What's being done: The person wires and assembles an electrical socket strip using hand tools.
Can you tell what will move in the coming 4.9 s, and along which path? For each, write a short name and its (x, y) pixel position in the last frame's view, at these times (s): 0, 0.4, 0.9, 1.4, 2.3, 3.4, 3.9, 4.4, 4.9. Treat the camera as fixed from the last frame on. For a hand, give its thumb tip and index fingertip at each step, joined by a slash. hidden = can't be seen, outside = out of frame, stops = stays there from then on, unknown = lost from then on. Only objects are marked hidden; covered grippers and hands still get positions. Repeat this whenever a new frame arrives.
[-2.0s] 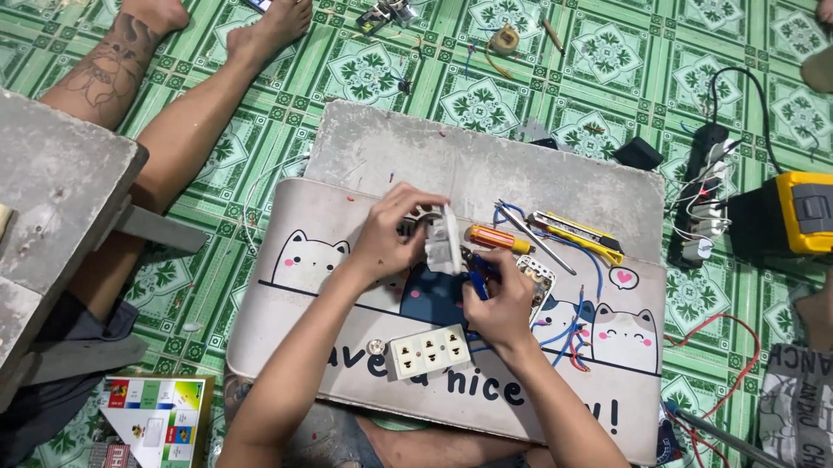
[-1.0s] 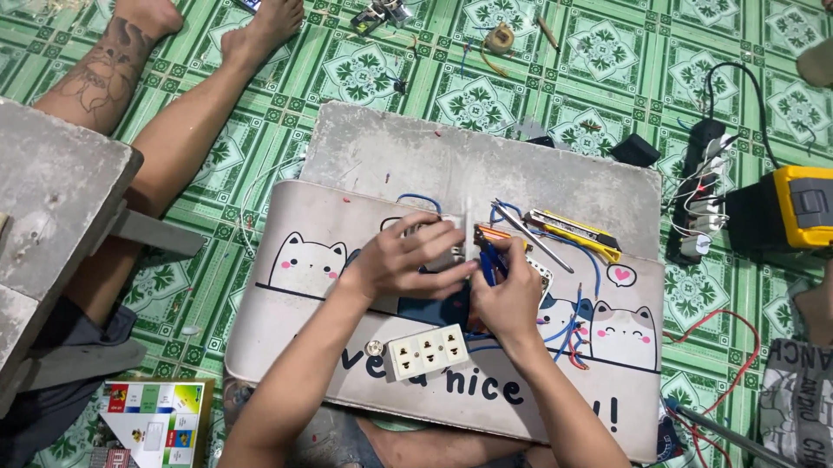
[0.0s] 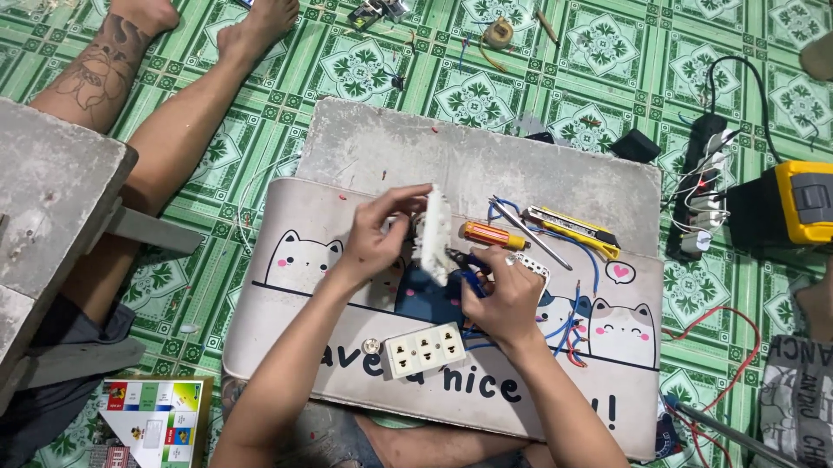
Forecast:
white switch plate: (435, 235) (461, 241) (442, 230) (455, 228) (468, 236) (470, 215) (456, 238) (456, 241) (440, 229)
blue-handled pliers: (470, 272) (489, 262) (474, 260) (482, 262) (492, 259) (492, 261) (481, 262) (480, 260) (473, 264)
left hand: (407, 211)/(430, 189) (461, 273)/(432, 253) (453, 251)/(415, 215) (436, 226)/(416, 177) (462, 253)/(445, 256) (453, 239)/(443, 234) (455, 253)/(437, 245) (450, 246)/(451, 245) (425, 208)/(429, 218)
right hand: (470, 271)/(472, 255) (479, 268)/(488, 248) (471, 271)/(480, 249) (471, 271)/(482, 250) (475, 256)/(489, 247) (479, 268)/(488, 248) (473, 273)/(483, 253) stops

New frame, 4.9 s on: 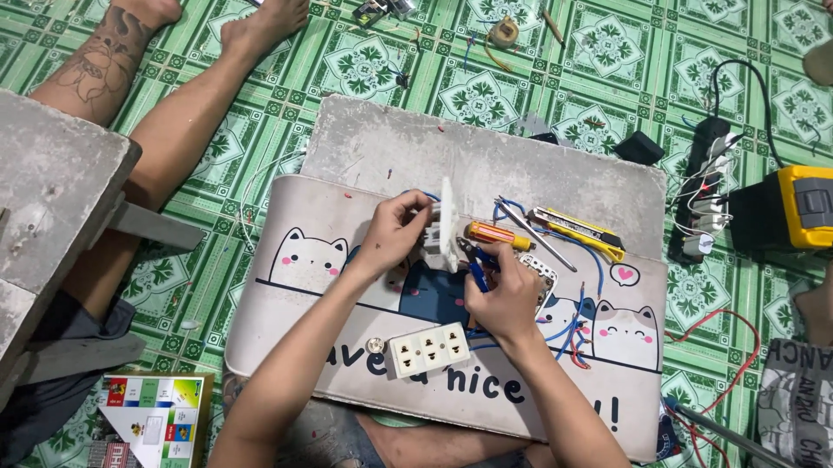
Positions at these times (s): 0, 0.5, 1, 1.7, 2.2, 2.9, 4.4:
white switch plate: (445, 227) (471, 223) (473, 234) (458, 217) (459, 197) (469, 220) (476, 224)
blue-handled pliers: (478, 264) (494, 261) (497, 255) (484, 258) (489, 256) (484, 261) (488, 271)
left hand: (430, 207)/(434, 216) (465, 243)/(442, 245) (471, 245)/(441, 239) (416, 209)/(445, 188) (420, 211)/(439, 189) (433, 241)/(457, 207) (430, 214)/(455, 195)
right hand: (477, 274)/(482, 254) (482, 267)/(495, 252) (485, 266)/(499, 247) (483, 261)/(492, 243) (491, 262)/(500, 235) (485, 267)/(499, 238) (482, 271)/(499, 248)

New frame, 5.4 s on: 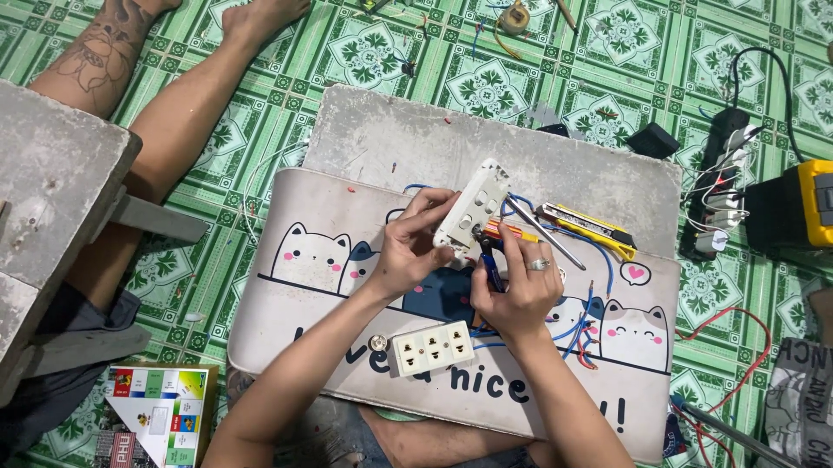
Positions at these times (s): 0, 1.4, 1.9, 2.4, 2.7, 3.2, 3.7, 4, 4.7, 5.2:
white switch plate: (472, 211) (463, 217) (473, 218) (463, 251) (469, 241) (459, 225) (470, 226) (463, 252) (453, 244) (455, 226)
left hand: (459, 254)/(458, 197) (472, 256)/(454, 191) (463, 228)/(460, 206) (449, 225)/(453, 220) (449, 223)/(462, 212) (444, 217)/(446, 214) (459, 241)/(450, 216) (439, 221)/(439, 247) (458, 221)/(463, 258) (433, 212)/(438, 257)
right hand: (483, 261)/(499, 224) (483, 261)/(489, 226) (491, 257)/(493, 228) (496, 253)/(492, 222) (500, 250)/(498, 218) (493, 258)/(490, 225) (500, 255)/(492, 221) (497, 258)/(491, 227) (493, 261)/(487, 236) (500, 253)/(485, 225)

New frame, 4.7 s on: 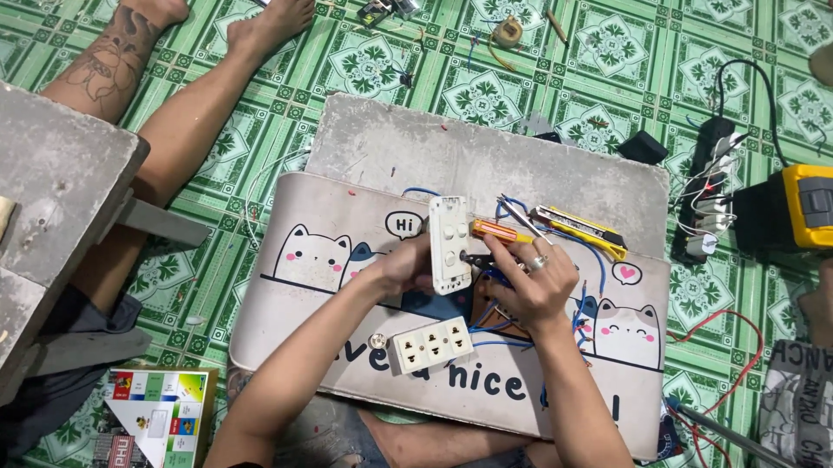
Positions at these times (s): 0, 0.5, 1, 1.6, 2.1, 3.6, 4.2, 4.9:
white switch plate: (450, 244) (452, 228) (457, 232) (413, 199) (415, 196) (423, 205) (427, 212) (429, 215)
blue-handled pliers: (491, 268) (489, 266) (496, 264) (470, 261) stops
steel screwdriver shaft: (532, 227) (532, 227) (532, 227) (525, 227) (531, 204) (469, 230) stops
left hand: (455, 222)/(460, 257) (431, 215)/(436, 258) (434, 211)/(448, 235) (401, 197)/(431, 201) (419, 211)/(442, 208) (451, 225)/(433, 161) (451, 225)/(435, 167) (453, 226)/(439, 171)
right hand: (488, 261)/(483, 236) (495, 253)/(481, 226) (486, 258)/(493, 230) (533, 239)/(538, 238) (549, 228)/(550, 220) (492, 242)/(492, 236) stops

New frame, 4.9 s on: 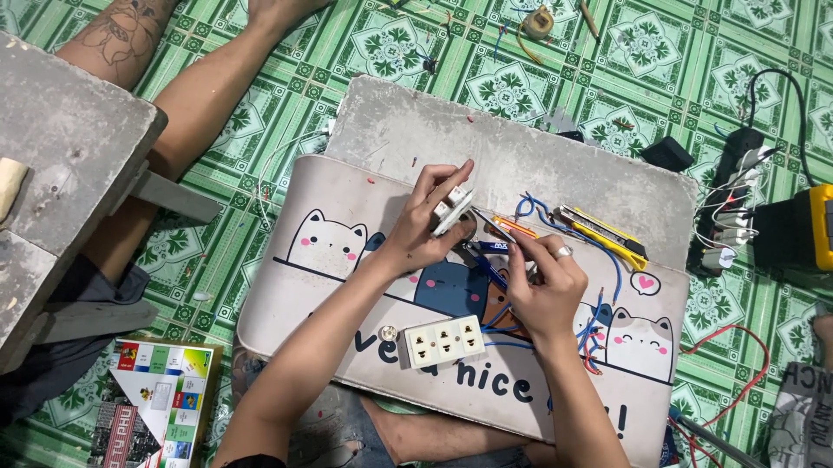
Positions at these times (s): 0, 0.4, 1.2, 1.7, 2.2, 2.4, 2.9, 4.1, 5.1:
white switch plate: (453, 209) (459, 216) (461, 213) (458, 220) (448, 219) (444, 211) (384, 166) (379, 167) (401, 176)
steel screwdriver shaft: (501, 230) (502, 243) (506, 232) (499, 239) (488, 240) (490, 239) (474, 202) (474, 202) (465, 208)
yellow and red screwdriver handle: (517, 229) (517, 229) (517, 229) (517, 229) (517, 229) (517, 229) (520, 232) (567, 233) (550, 243)
left hand: (477, 222)/(468, 164) (440, 267)/(483, 180) (456, 253)/(479, 177) (481, 234)/(487, 193) (471, 232)/(477, 207) (466, 229)/(474, 204) (423, 188)/(415, 160) (413, 184)/(405, 153) (380, 178)/(422, 156)
right hand: (518, 244)/(512, 235) (510, 253)/(499, 241) (517, 242)/(512, 236) (508, 242)/(508, 240) (504, 249)/(497, 241) (505, 250)/(506, 238) (528, 242)/(527, 220) (556, 231)/(576, 220) (571, 226)/(553, 215)

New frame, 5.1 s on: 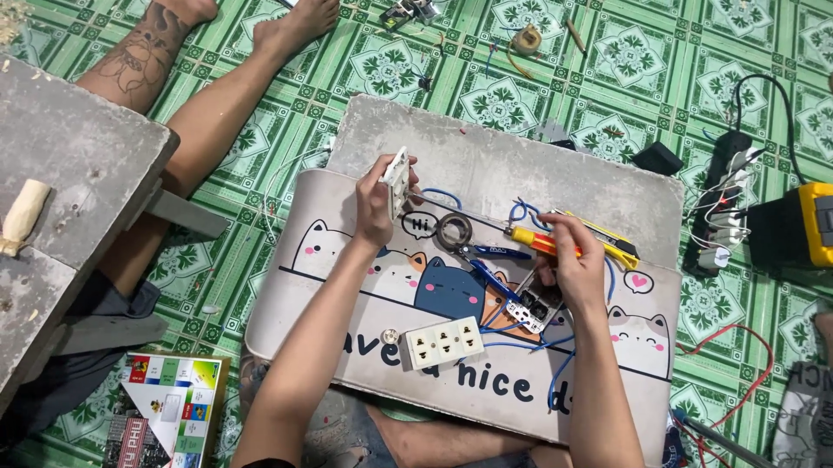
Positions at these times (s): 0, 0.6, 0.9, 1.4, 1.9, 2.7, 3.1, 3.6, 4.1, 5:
left hand: (378, 185)/(416, 165) (394, 186)/(419, 165) (387, 186)/(402, 162) (382, 183)/(403, 167) (380, 188)/(404, 169) (387, 191)/(411, 173) (385, 189)/(409, 173) (379, 188)/(403, 171) (367, 178)/(395, 170) (393, 203)/(410, 173)
right hand: (561, 225)/(543, 215) (546, 239)/(560, 199) (552, 230)/(561, 199) (538, 240)/(565, 198) (536, 241)/(555, 194) (544, 234)/(557, 195) (550, 225)/(546, 195) (552, 230)/(539, 203) (523, 253)/(529, 217) (509, 245)/(511, 234)

